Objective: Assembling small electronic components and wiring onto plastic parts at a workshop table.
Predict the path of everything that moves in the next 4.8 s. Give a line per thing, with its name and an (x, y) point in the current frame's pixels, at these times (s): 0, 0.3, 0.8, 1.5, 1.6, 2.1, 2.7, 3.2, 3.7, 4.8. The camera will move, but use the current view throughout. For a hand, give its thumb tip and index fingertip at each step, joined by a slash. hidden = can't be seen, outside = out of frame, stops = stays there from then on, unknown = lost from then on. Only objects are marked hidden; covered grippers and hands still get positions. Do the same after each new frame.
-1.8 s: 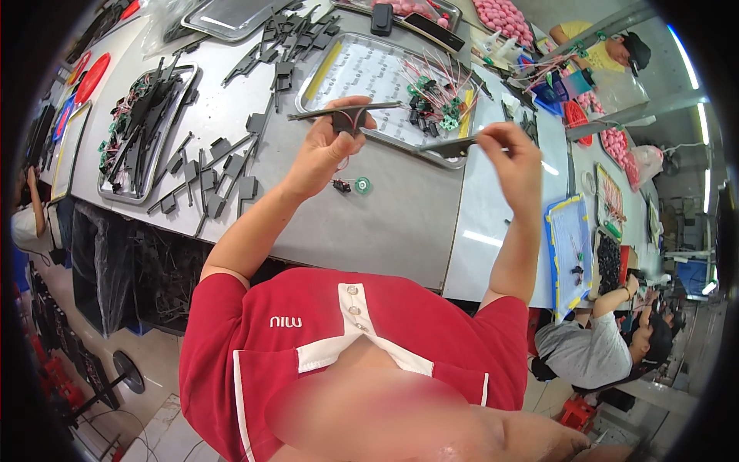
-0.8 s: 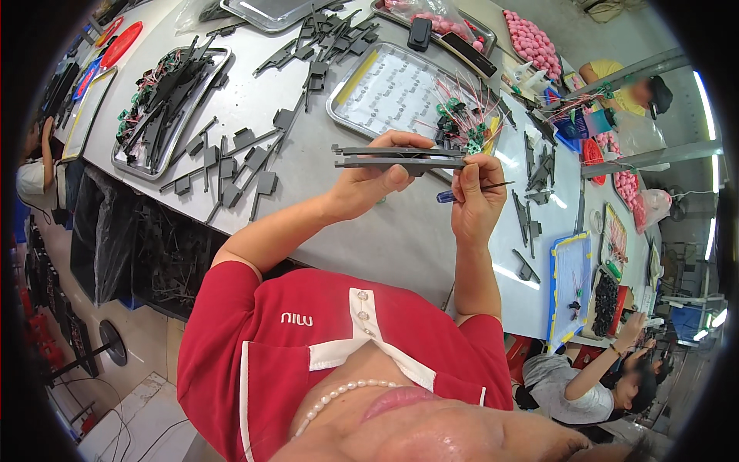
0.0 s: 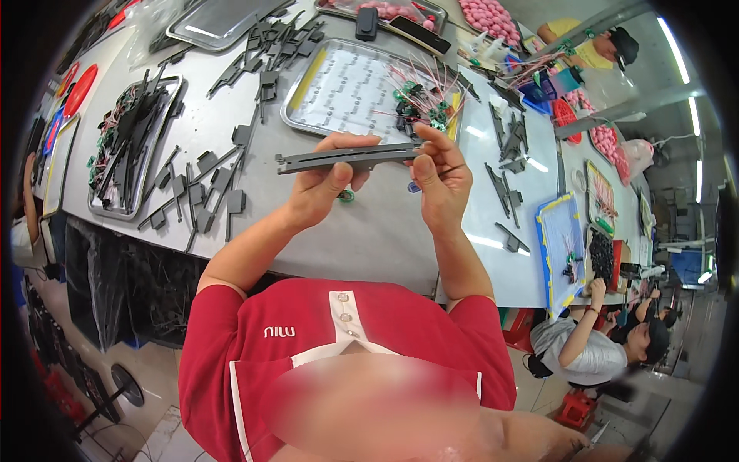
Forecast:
dark plastic strip with attached wiring: (350, 152) (352, 155) (349, 159) (397, 158) (395, 156) (385, 160) (389, 167) (368, 163) (369, 179) (279, 145)
dark triangular plastic cover: (351, 163) (355, 164) (351, 167) (403, 161) (400, 156) (390, 159) (393, 167) (368, 169) (369, 181) (276, 150)
small blue-handled screwdriver: (425, 185) (430, 184) (424, 157) (414, 120) (412, 127) (408, 174) (402, 177) (408, 184) (413, 200) (408, 204)
left hand: (347, 169)/(376, 139) (344, 169)/(373, 143) (353, 169)/(374, 149) (381, 175)/(390, 170) (375, 165)/(380, 173) (369, 165)/(368, 177) (375, 180)/(373, 192) (353, 160)/(356, 144) (342, 166)/(345, 155) (256, 138)/(276, 110)
right hand: (419, 157)/(424, 130) (416, 164)/(413, 142) (407, 176)/(424, 128) (385, 112)/(382, 133) (393, 103)/(382, 128) (384, 148)/(382, 160) (383, 149)/(377, 158) (372, 184)/(380, 164) (381, 192)/(392, 176) (372, 207)/(375, 172)

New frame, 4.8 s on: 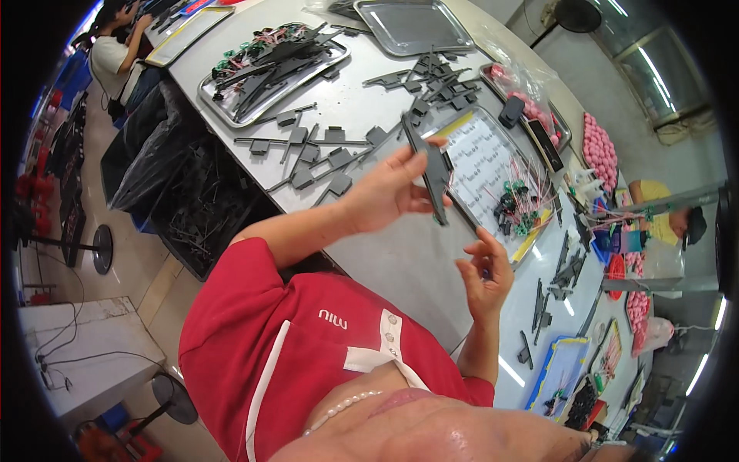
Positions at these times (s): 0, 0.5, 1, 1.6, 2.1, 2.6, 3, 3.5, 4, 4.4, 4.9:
small blue-handled screwdriver: (486, 271) (484, 275) (482, 278) (499, 273) (539, 231) (566, 199) (557, 198) (474, 251) (504, 210) (519, 223) hidden
dark plastic strip with square tab: hidden hidden hidden (369, 157) (451, 194) (434, 204) (425, 174) (436, 188) (446, 214) (443, 216) (489, 199)
red and white wire harness with circuit boards: hidden hidden hidden hidden hidden (535, 200) (510, 159) (435, 236) (443, 249) (446, 246) (426, 263)
left hand: (422, 149)/(440, 139) (269, 25)/(275, 10) (295, 66)/(295, 63) (396, 148)/(396, 148) (444, 174)/(455, 178) (449, 190)/(451, 194) (439, 157)/(438, 158) (457, 187)/(450, 179) (461, 227)/(458, 215) (458, 218)/(457, 212) (491, 213)/(495, 207)
right hand: (458, 258)/(477, 234) (493, 251)/(494, 240) (488, 254)/(484, 247) (494, 252)/(480, 250) (533, 215)/(540, 216) (546, 194)/(552, 199) (524, 188)/(532, 184) (454, 248)/(459, 232) (480, 193)/(471, 176) (491, 208)/(489, 196) (469, 251)/(477, 241)

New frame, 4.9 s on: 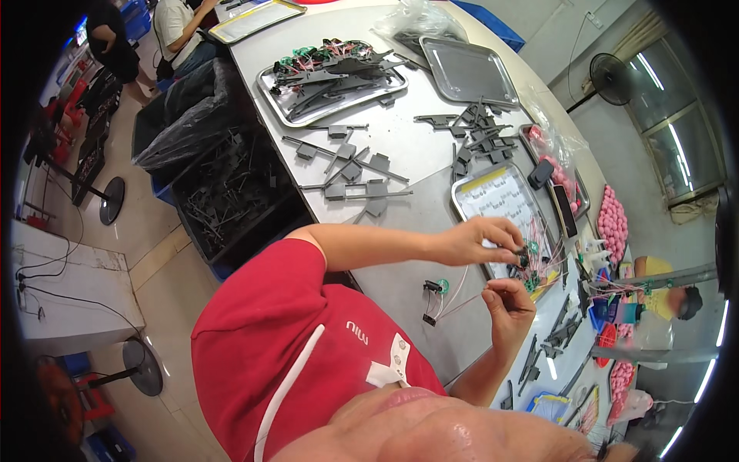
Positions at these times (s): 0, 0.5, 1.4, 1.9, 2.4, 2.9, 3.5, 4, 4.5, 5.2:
dark plastic strip with square tab: (510, 248) (493, 269) (207, 298) (135, 201) (444, 174) (489, 259) (486, 286) (482, 288) (480, 283) (475, 286)
red and white wire harness with circuit boards: (442, 296) (439, 289) hidden hidden (426, 282) (436, 289) (445, 294) (441, 296) stops
left hand: (510, 261)/(514, 257) (511, 256)/(513, 272) (169, 282)/(204, 327) (118, 187)/(135, 224) (453, 144)/(468, 173) (505, 237)/(510, 252) (506, 273)/(513, 282) (502, 273)/(510, 286) (496, 279)/(502, 280) (499, 280)/(500, 288)
right hand: (483, 291)/(492, 284) (485, 283)/(491, 279) (472, 291)/(479, 286) (435, 272)/(441, 268) (449, 274)/(454, 268) (479, 292)/(481, 285) (516, 278)/(521, 274) (517, 275)/(521, 273) (514, 279)/(515, 275) (511, 282)/(510, 276)

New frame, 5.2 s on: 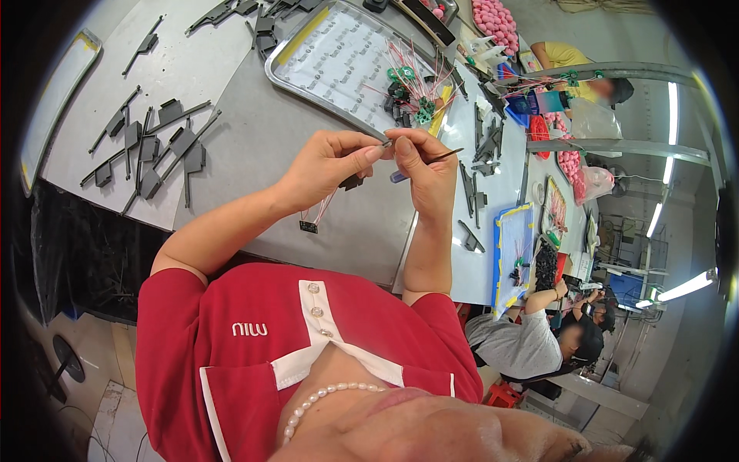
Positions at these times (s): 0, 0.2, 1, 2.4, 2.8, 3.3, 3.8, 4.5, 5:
dark plastic strip with square tab: (353, 171) (353, 171) (352, 173) (351, 164) (350, 165) (348, 165) (343, 182) (350, 170) (354, 163)
red and white wire harness with circuit boards: (315, 215) (314, 215) (313, 215) (315, 214) (314, 214) (315, 211) (310, 212) (305, 213) (299, 220)
left hand: (378, 150)/(387, 154) (377, 151)/(385, 154) (375, 148)/(385, 155) (370, 146)/(381, 147) (370, 149)/(379, 148) (365, 144)/(374, 140) (369, 153)/(372, 148) (367, 149)/(376, 141) (365, 147)/(367, 138)
right hand: (396, 142)/(391, 134) (393, 143)/(390, 134) (392, 142)/(389, 133) (396, 160)/(383, 131) (396, 162)/(383, 128) (393, 148)/(383, 121) (386, 151)/(376, 135) (399, 171)/(392, 134) (400, 162)/(388, 132)

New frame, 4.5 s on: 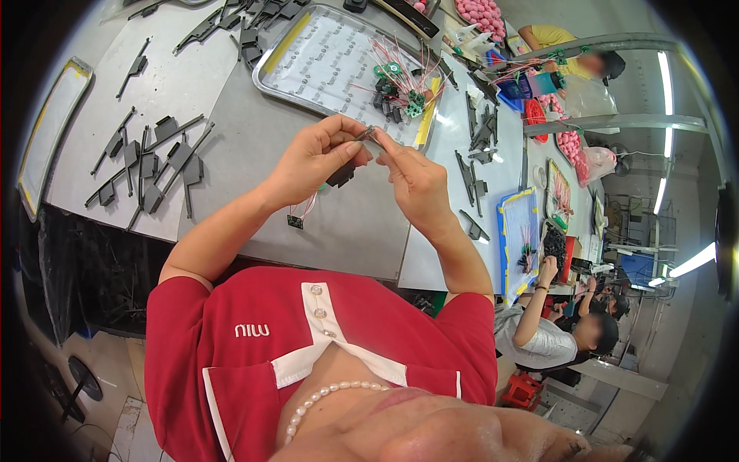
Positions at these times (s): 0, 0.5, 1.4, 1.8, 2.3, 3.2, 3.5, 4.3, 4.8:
small blue-handled screwdriver: hidden hidden (426, 143) (410, 153) (396, 161) (395, 160) (404, 158) (377, 175) (374, 181)
dark plastic strip with square tab: (342, 167) (345, 159) (369, 158) (360, 163) (363, 161) (362, 160) (355, 166) (346, 181) (346, 185)
red and white wire harness with circuit boards: (301, 213) (296, 221) (301, 203) (290, 205) (287, 196) (283, 174) (282, 168) (281, 160) (281, 160)
left hand: (356, 145)/(365, 137) (354, 143)/(356, 135) (361, 157)/(369, 156) (360, 155)/(370, 154) (361, 156)/(369, 150) (360, 151)/(366, 146) (355, 157)/(360, 156) (345, 174)/(345, 177) (344, 177)/(343, 180)
right hand: (391, 164)/(379, 128) (390, 155)/(374, 126) (411, 125)/(402, 122) (383, 152)/(386, 131) (375, 153)/(383, 125) (376, 147)/(381, 130) (383, 148)/(389, 129) (381, 171)/(371, 159) (378, 184)/(365, 175)

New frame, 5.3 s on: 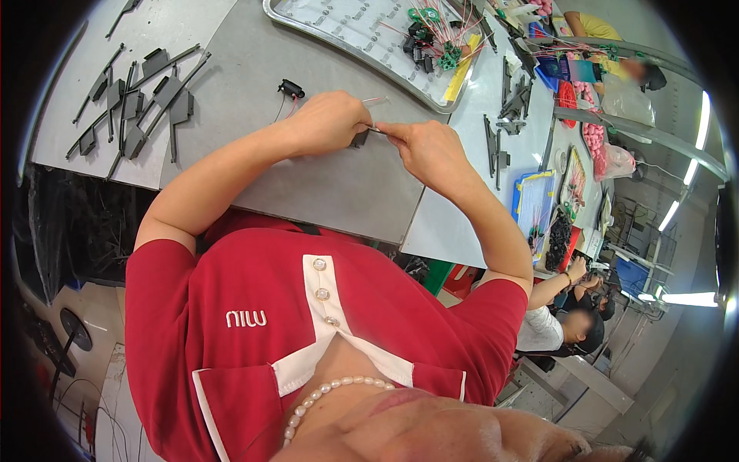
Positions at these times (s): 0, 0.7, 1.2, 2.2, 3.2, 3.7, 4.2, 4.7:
small blue-handled screwdriver: (388, 133) (385, 133) (384, 128) (414, 139) (441, 116) (457, 102) hidden hidden
dark plastic strip with square tab: (360, 134) (361, 135) (361, 131) (359, 134) (396, 84) (414, 51) (413, 60) (448, 59)
red and white wire harness with circuit boards: (288, 96) (289, 96) (290, 95) (290, 96) (348, 109) (372, 101) (326, 138) (341, 102)
left hand: (358, 125)/(360, 127) (358, 126)/(362, 124) (357, 121)/(359, 121) (358, 124)/(360, 123) (375, 81)/(370, 29) (381, 79)/(386, 79) (379, 78)/(387, 94) (306, 44)/(319, 58)
right hand: (397, 138)/(382, 128) (396, 144)/(383, 131) (396, 134)/(380, 124) (403, 141)/(380, 126) (422, 106)/(427, 99) (440, 88)/(423, 88) (446, 95)/(435, 83) (464, 95)/(451, 84)

